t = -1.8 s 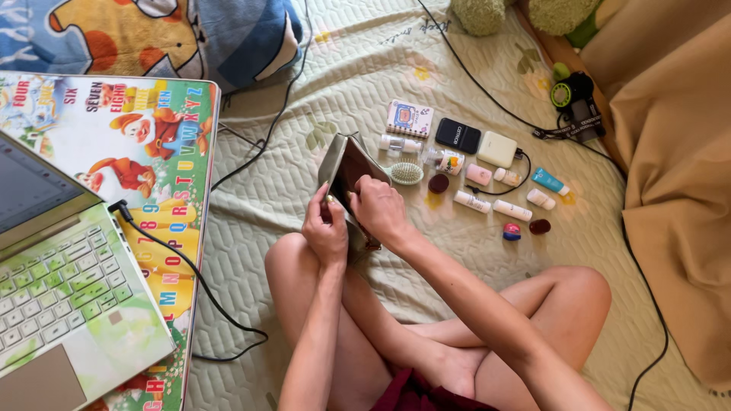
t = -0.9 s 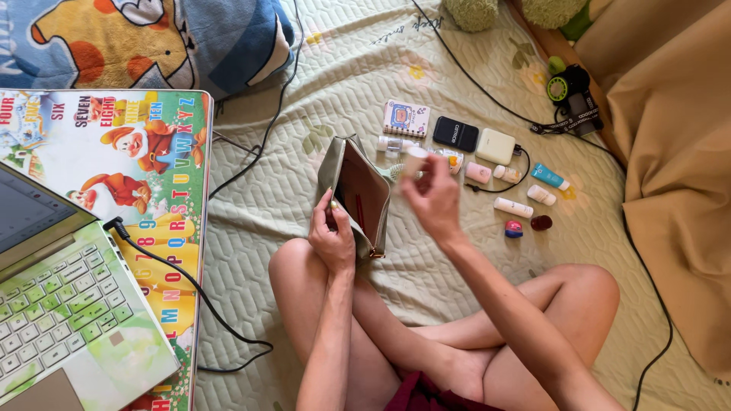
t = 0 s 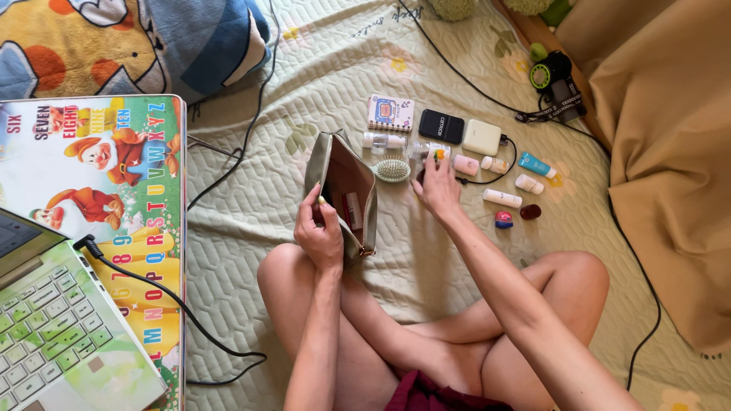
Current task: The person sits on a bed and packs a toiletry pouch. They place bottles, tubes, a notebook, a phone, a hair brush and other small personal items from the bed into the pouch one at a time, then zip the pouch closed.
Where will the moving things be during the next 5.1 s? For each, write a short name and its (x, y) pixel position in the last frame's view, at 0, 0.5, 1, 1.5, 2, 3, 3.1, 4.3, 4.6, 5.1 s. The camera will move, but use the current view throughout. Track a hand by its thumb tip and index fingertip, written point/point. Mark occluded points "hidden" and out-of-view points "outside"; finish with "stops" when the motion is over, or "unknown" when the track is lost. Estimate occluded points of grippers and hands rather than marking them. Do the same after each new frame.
olive green zip pouch: (342, 192) (338, 190) (380, 200) (433, 242) (461, 245) (461, 245) (461, 245) (431, 203) (427, 223) (435, 222)
dark red round jar: (424, 177) (347, 192) (362, 208) (362, 208) hidden hidden hidden hidden hidden hidden
pale green hair brush: (389, 170) (389, 170) (389, 170) (389, 170) (364, 181) (447, 227) (450, 234) (405, 194) hidden hidden
left hand: (322, 204)/(317, 189) (326, 202)/(316, 185) (341, 208)/(334, 184) (391, 237)/(386, 216) (371, 193)/(349, 187) (441, 244)/(435, 231) (444, 249)/(436, 231) (451, 238)/(420, 214) (451, 232)/(421, 225) (423, 163)/(422, 158)
right hand: (413, 181)/(425, 162) (342, 197)/(350, 172) (420, 202)/(417, 179) (470, 256)/(460, 234) (475, 243)/(495, 206) (478, 225)/(494, 210) (481, 221)/(500, 213) (481, 190)/(481, 184) (488, 184)/(485, 185) (486, 204)/(500, 195)

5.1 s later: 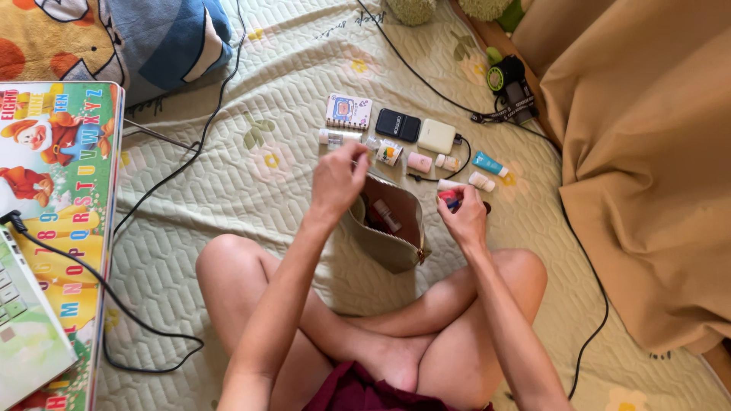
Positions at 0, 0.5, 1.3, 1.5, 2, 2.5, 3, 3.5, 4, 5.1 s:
small pink and blue jar: (451, 201) (399, 213) hidden hidden hidden hidden hidden hidden hidden hidden
slim clear bottle with white cap: (338, 138) (350, 138) (383, 166) (401, 205) hidden hidden hidden hidden hidden hidden
clear bottle with orange label: (385, 152) (385, 152) (385, 152) (385, 152) (385, 152) (394, 155) (419, 134) (397, 206) (395, 204) (393, 201)
left hand: (364, 155)/(365, 150) (333, 141)/(341, 127) (374, 177)/(383, 150) (387, 216)/(395, 198) (400, 230)/(387, 221) (388, 152)/(396, 139) (401, 147)/(416, 118) (374, 218)/(390, 194) (391, 207)/(381, 193) (387, 185)/(381, 177)
right hand: (440, 199)/(455, 191) (396, 223)/(397, 201) (453, 212)/(456, 200) (458, 208)/(460, 198) (451, 196)/(457, 185) (450, 201)/(446, 184) (454, 207)/(447, 191) (452, 206)/(446, 192) (440, 194)/(455, 182) (467, 207)/(486, 192)

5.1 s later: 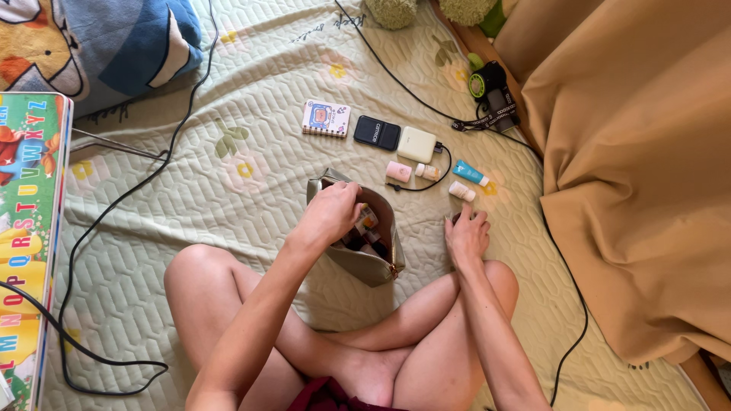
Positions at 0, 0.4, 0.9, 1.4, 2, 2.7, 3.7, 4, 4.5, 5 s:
dark brown round jar: (459, 219) (401, 215) (379, 234) hidden hidden hidden hidden hidden hidden hidden
small pink bottle: (399, 171) (399, 171) (399, 171) (399, 171) (420, 174) (448, 186) stops
cream power bank with cable: (416, 144) (416, 144) (416, 144) (416, 144) (416, 144) (416, 144) (421, 145) (427, 138) (438, 165) (366, 224)
left hand: (359, 203)/(353, 195) (352, 200)/(354, 192) (393, 167)/(392, 140) (389, 185)/(391, 150) (393, 178)/(398, 171) (401, 202)/(410, 198) (419, 176)/(414, 175) (444, 111)/(441, 118) (423, 114)/(439, 126) (348, 209)/(344, 214)
right hand: (446, 221)/(465, 206) (395, 223)/(401, 209) (377, 243)/(383, 224) (437, 232)/(441, 219) (432, 238)/(437, 223) (429, 239)/(432, 225) (426, 238)/(429, 226) (429, 202)/(443, 188) (418, 170)/(448, 142) (366, 242)/(366, 217)

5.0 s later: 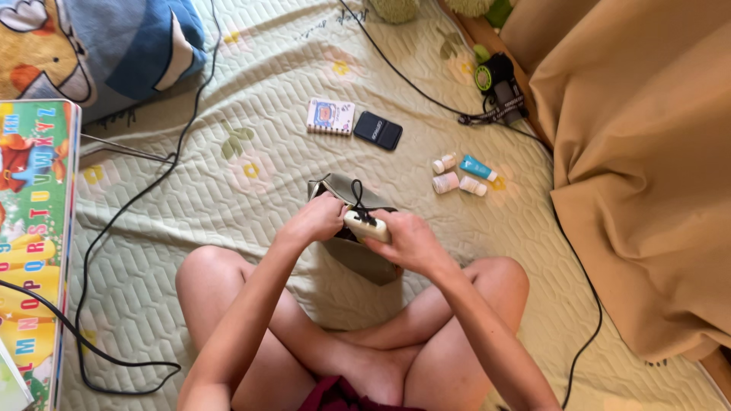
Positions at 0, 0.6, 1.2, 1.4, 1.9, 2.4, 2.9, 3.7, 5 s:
small pink bottle: (445, 183) (445, 183) (445, 183) (445, 183) (445, 183) (445, 183) (445, 183) (393, 208) hidden
cream power bank with cable: (367, 226) (379, 230) (384, 248) (386, 254) (386, 254) (386, 254) (386, 254) hidden hidden
small white bottle with teal label: (473, 186) (473, 186) (473, 186) (475, 189) (479, 194) (460, 193) (376, 223) hidden hidden
small beige bottle with white cap: (444, 163) (444, 163) (444, 163) (444, 163) (444, 163) (444, 163) (444, 163) (444, 163) (418, 154)
left hand: (349, 210)/(345, 216) (346, 243)/(352, 194) (358, 243)/(352, 204) (391, 199)/(378, 182) (445, 190)/(450, 179) (449, 190)/(457, 179) (372, 235)/(371, 212) (357, 217)/(367, 186) (366, 205)/(371, 172)
right hand: (367, 243)/(366, 219) (376, 237)/(400, 236) (377, 217)/(379, 202) (450, 179)/(458, 170) (457, 209)/(469, 189) (455, 201)/(470, 186) (448, 186)/(466, 171) (394, 212)/(400, 195) (411, 163)/(421, 149)

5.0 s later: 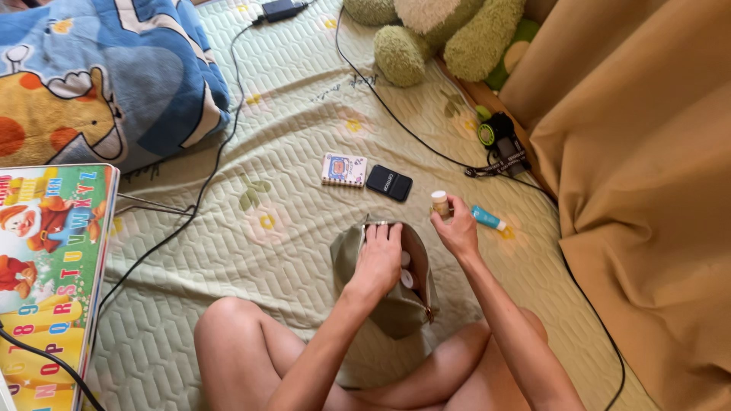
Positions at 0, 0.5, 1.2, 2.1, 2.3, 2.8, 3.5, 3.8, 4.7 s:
olive green zip pouch: (385, 276) (392, 263) (392, 254) stops
small beige bottle with white cap: (440, 204) (418, 253) (398, 239) hidden hidden hidden hidden hidden hidden
teal tube with white cap: (487, 218) (487, 218) (477, 211) (397, 244) (372, 254) (372, 254) hidden hidden hidden
black rectangular compact case: (389, 183) (389, 183) (389, 183) (387, 198) (393, 192) (419, 215) (374, 254) (374, 254) hidden
small spiral notebook: (344, 170) (344, 170) (344, 170) (344, 170) (344, 170) (344, 170) (344, 170) (355, 167) (412, 244)
left hand: (391, 256)/(397, 223) (394, 236)/(402, 212) (389, 180)/(389, 170) (389, 186)/(390, 178) (391, 188)/(392, 180) (402, 214)/(406, 203) (359, 163)/(355, 149) (357, 196)/(348, 152) (385, 240)/(393, 225)
right hand: (433, 213)/(442, 199) (409, 262)/(419, 235) (477, 223)/(482, 208) (416, 258)/(415, 243) (427, 248)/(424, 236) (443, 248)/(442, 239) stops

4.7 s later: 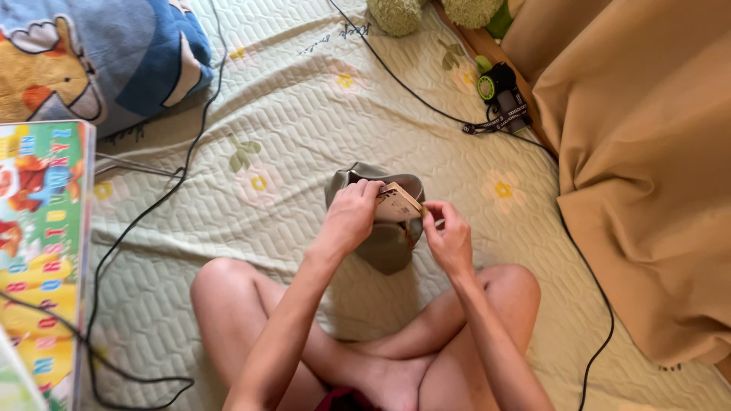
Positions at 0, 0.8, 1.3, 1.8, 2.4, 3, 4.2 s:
olive green zip pouch: (377, 218) (362, 224) (351, 231) (349, 219) (363, 217) (401, 216) (397, 208)
small spiral notebook: (395, 203) (343, 231) (343, 231) (343, 231) hidden hidden hidden
left hand: (370, 201)/(378, 186) (372, 241)/(372, 238) (363, 262)/(358, 256) (383, 260)/(372, 251) (387, 256)/(377, 250) (392, 208)/(393, 202) (377, 162)/(368, 150)
right hand: (428, 211)/(428, 204) (396, 256)/(390, 241) (383, 259)/(383, 251) (373, 262)/(377, 257) (393, 178)/(402, 178) (381, 148)/(388, 148) (390, 159)/(394, 156)

